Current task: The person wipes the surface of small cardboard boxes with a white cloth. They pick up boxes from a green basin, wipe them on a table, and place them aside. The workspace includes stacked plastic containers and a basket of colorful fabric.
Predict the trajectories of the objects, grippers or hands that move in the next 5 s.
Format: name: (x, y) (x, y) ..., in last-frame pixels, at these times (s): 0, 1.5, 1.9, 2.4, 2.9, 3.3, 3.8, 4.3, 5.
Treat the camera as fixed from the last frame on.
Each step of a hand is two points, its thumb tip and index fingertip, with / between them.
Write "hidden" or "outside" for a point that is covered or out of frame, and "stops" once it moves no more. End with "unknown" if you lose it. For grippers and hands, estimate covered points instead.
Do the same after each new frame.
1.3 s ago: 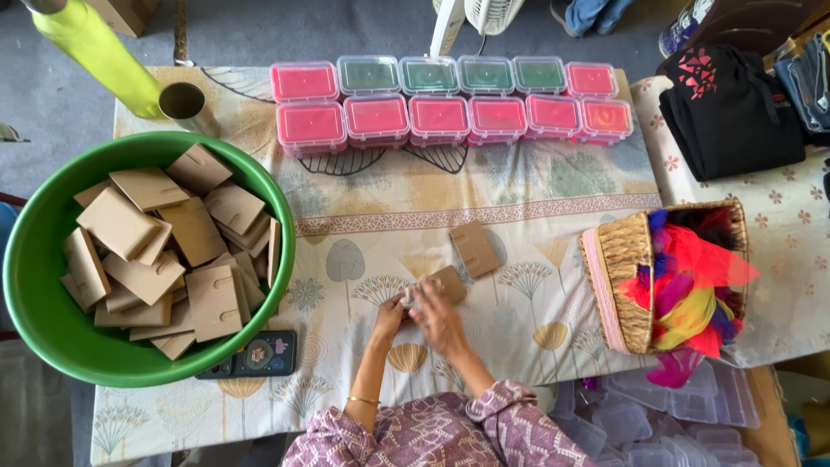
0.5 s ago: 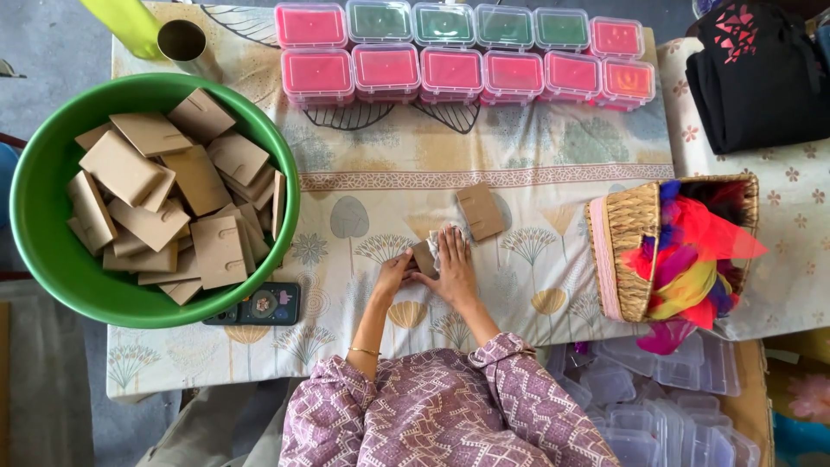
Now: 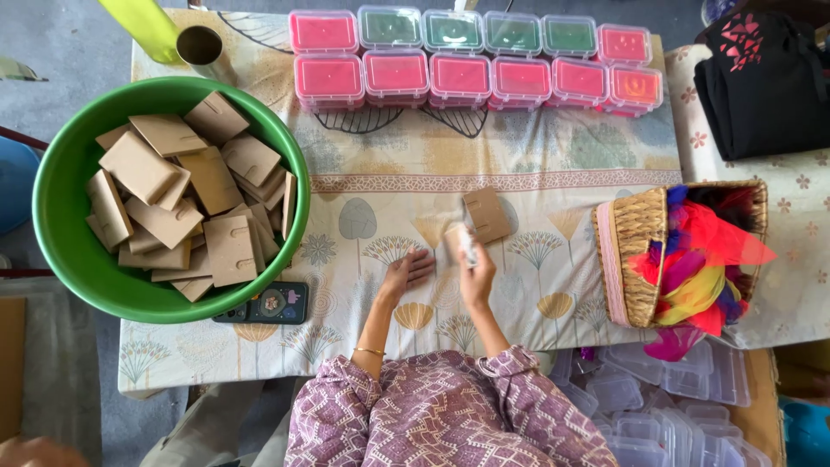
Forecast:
white cloth: (466, 243) (449, 241) (456, 246) (430, 255) (481, 241) (432, 256) (434, 258) (451, 249) (478, 243)
flat brown cardboard box: (456, 243) (445, 254) (444, 253) (455, 252) (449, 255) (453, 259) (456, 259) (453, 258) (448, 256)
right hand: (460, 250)/(460, 244) (440, 256)/(438, 231) (422, 275)/(450, 230) (433, 264)/(425, 243) (476, 243)/(481, 231) (411, 287)/(429, 246) (413, 286)/(433, 248) (454, 260)/(453, 234) (470, 248)/(476, 242)

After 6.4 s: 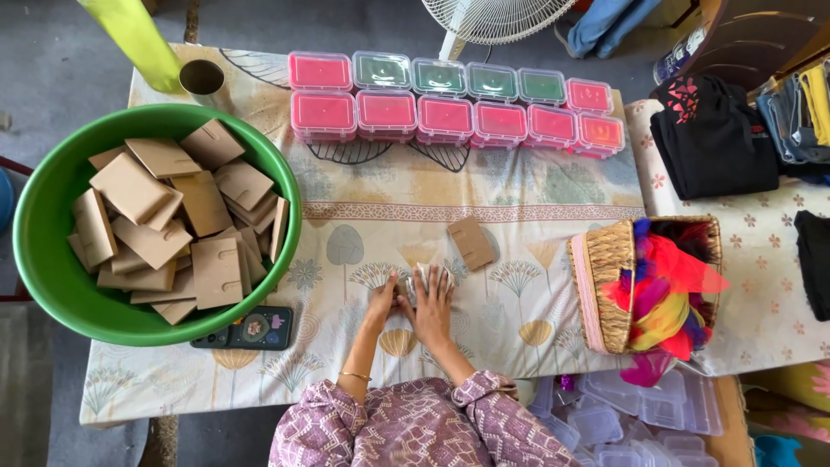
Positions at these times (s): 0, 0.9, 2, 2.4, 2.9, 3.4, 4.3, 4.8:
white cloth: (425, 279) (448, 280) (461, 261) (472, 264) (410, 288) (410, 281) (436, 271) (425, 277)
flat brown cardboard box: hidden (435, 282) (439, 270) (435, 270) (428, 278) (431, 277) (419, 283) (412, 286)
right hand: (398, 298)/(419, 267) (453, 283)/(451, 267) (453, 265)/(458, 254) (461, 264)/(466, 258) (401, 308)/(403, 271) (386, 309)/(403, 270) (435, 283)/(424, 265) (422, 288)/(427, 260)

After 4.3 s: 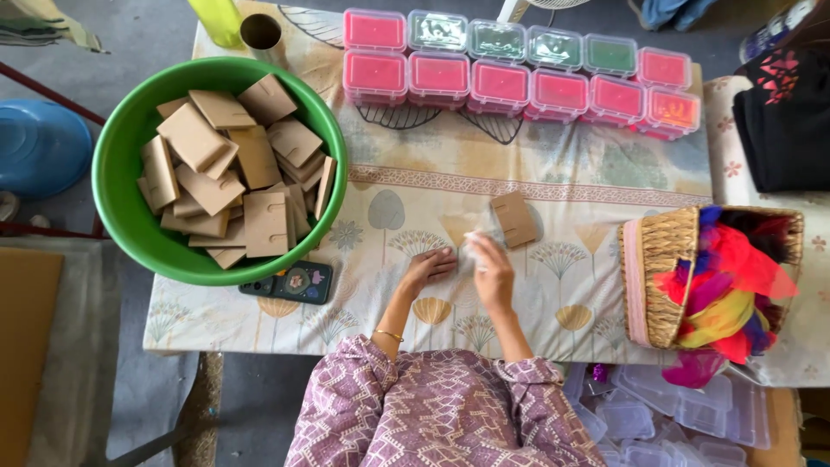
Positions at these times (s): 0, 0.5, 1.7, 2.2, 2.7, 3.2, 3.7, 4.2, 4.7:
white cloth: (476, 249) (464, 254) (509, 247) (449, 259) (480, 240) (458, 255) (488, 250) (480, 247) (461, 257)
flat brown cardboard box: (456, 260) (449, 262) (473, 251) (469, 252) (466, 255) (472, 252) (467, 266) (465, 264) (472, 257)
right hand: (473, 261)/(464, 242) (459, 265)/(468, 237) (497, 249)/(498, 244) (438, 277)/(444, 253) (477, 251)/(477, 227) (452, 276)/(460, 239) (491, 257)/(492, 240) (467, 260)/(481, 235) (454, 276)/(461, 245)

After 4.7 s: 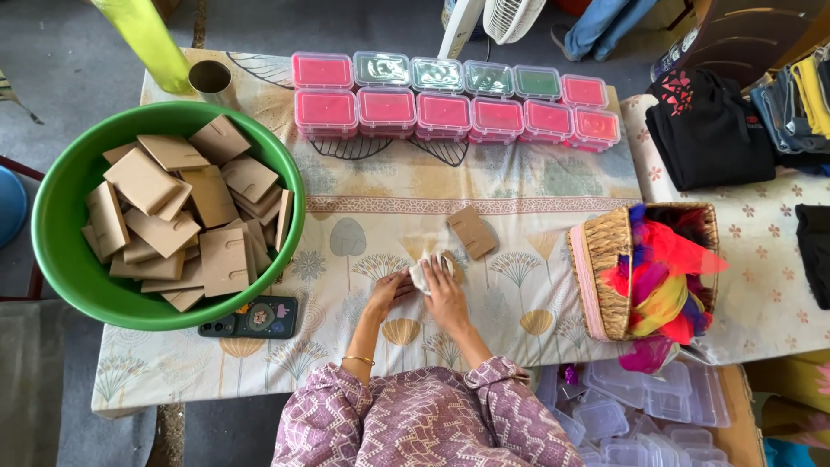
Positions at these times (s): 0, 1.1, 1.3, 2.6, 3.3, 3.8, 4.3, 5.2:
white cloth: (427, 271) (447, 256) (432, 267) (436, 268) (459, 253) (465, 254) (427, 271) (460, 258)
right hand: (422, 290)/(425, 259) (429, 273)/(442, 247) (408, 287)/(426, 253) (411, 295)/(432, 253) (452, 262)/(458, 249) (465, 263)/(467, 252) (403, 298)/(421, 259) (458, 267)/(458, 252)

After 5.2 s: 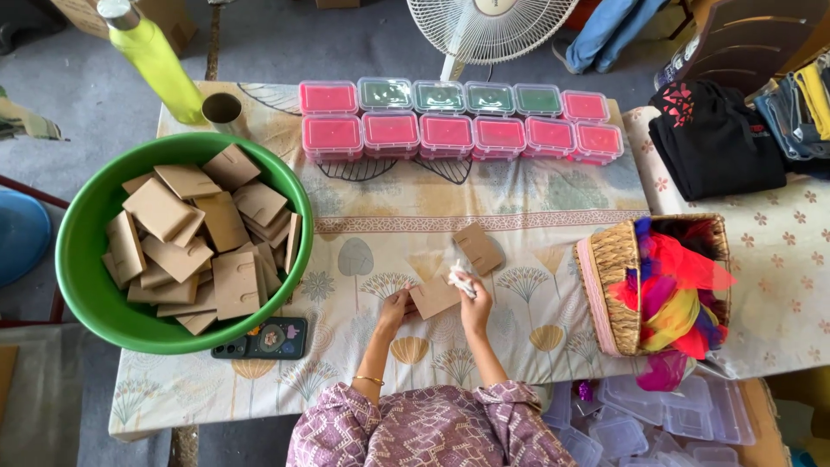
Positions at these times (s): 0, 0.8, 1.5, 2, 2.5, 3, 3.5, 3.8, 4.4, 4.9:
white cloth: (462, 278) (449, 284) (466, 281) (441, 291) (434, 296) (470, 290) (455, 281) (434, 292) (474, 274) (481, 278)
flat brown cardboard box: (434, 296) (438, 292) (442, 289) (444, 290) (447, 291) (442, 302) (441, 300) (448, 293) (458, 285) (452, 295)
left hand: (406, 286)/(415, 289) (413, 294)/(419, 291) (410, 289)/(415, 294) (421, 302)/(418, 298) (407, 285)/(420, 296) (415, 294)/(419, 290) (417, 295)/(420, 292) (416, 293)/(418, 294) (408, 286)/(418, 289) (416, 291)/(422, 292)
right hand: (460, 286)/(459, 272) (413, 315)/(446, 273) (460, 287)/(463, 269) (416, 316)/(434, 279) (430, 311)/(427, 285) (464, 293)/(471, 284) (438, 295)/(448, 270) (406, 317)/(425, 279) (462, 281)/(465, 274) (472, 282)/(477, 273)

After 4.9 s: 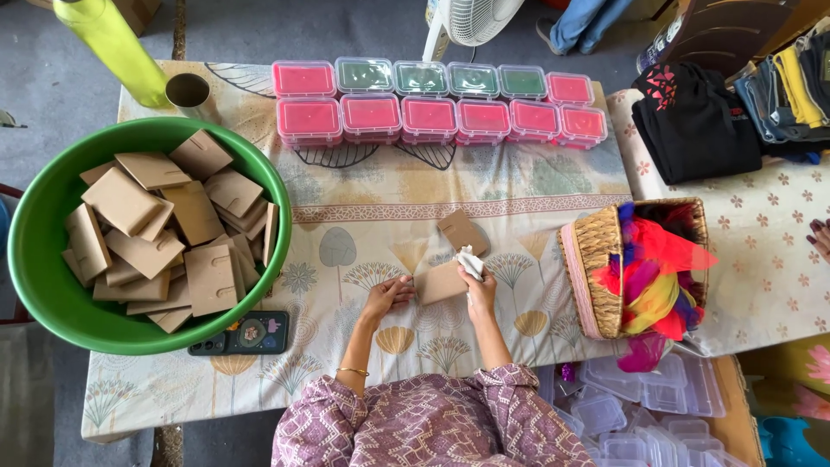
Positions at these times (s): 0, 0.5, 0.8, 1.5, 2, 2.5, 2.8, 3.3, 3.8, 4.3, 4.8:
white cloth: (471, 263) (458, 263) (409, 286) (421, 283) (435, 274) (450, 270) (417, 284) (423, 278) (457, 263) (442, 276) (438, 270)
right hand: (461, 267)/(467, 259) (449, 270)/(455, 260) (403, 303)/(404, 275) (413, 303)/(417, 271) (431, 291)/(430, 262) (442, 275)/(451, 264) (393, 310)/(411, 269) (407, 296)/(418, 265) (452, 269)/(454, 255) (417, 292)/(436, 262) (438, 278)/(434, 259)

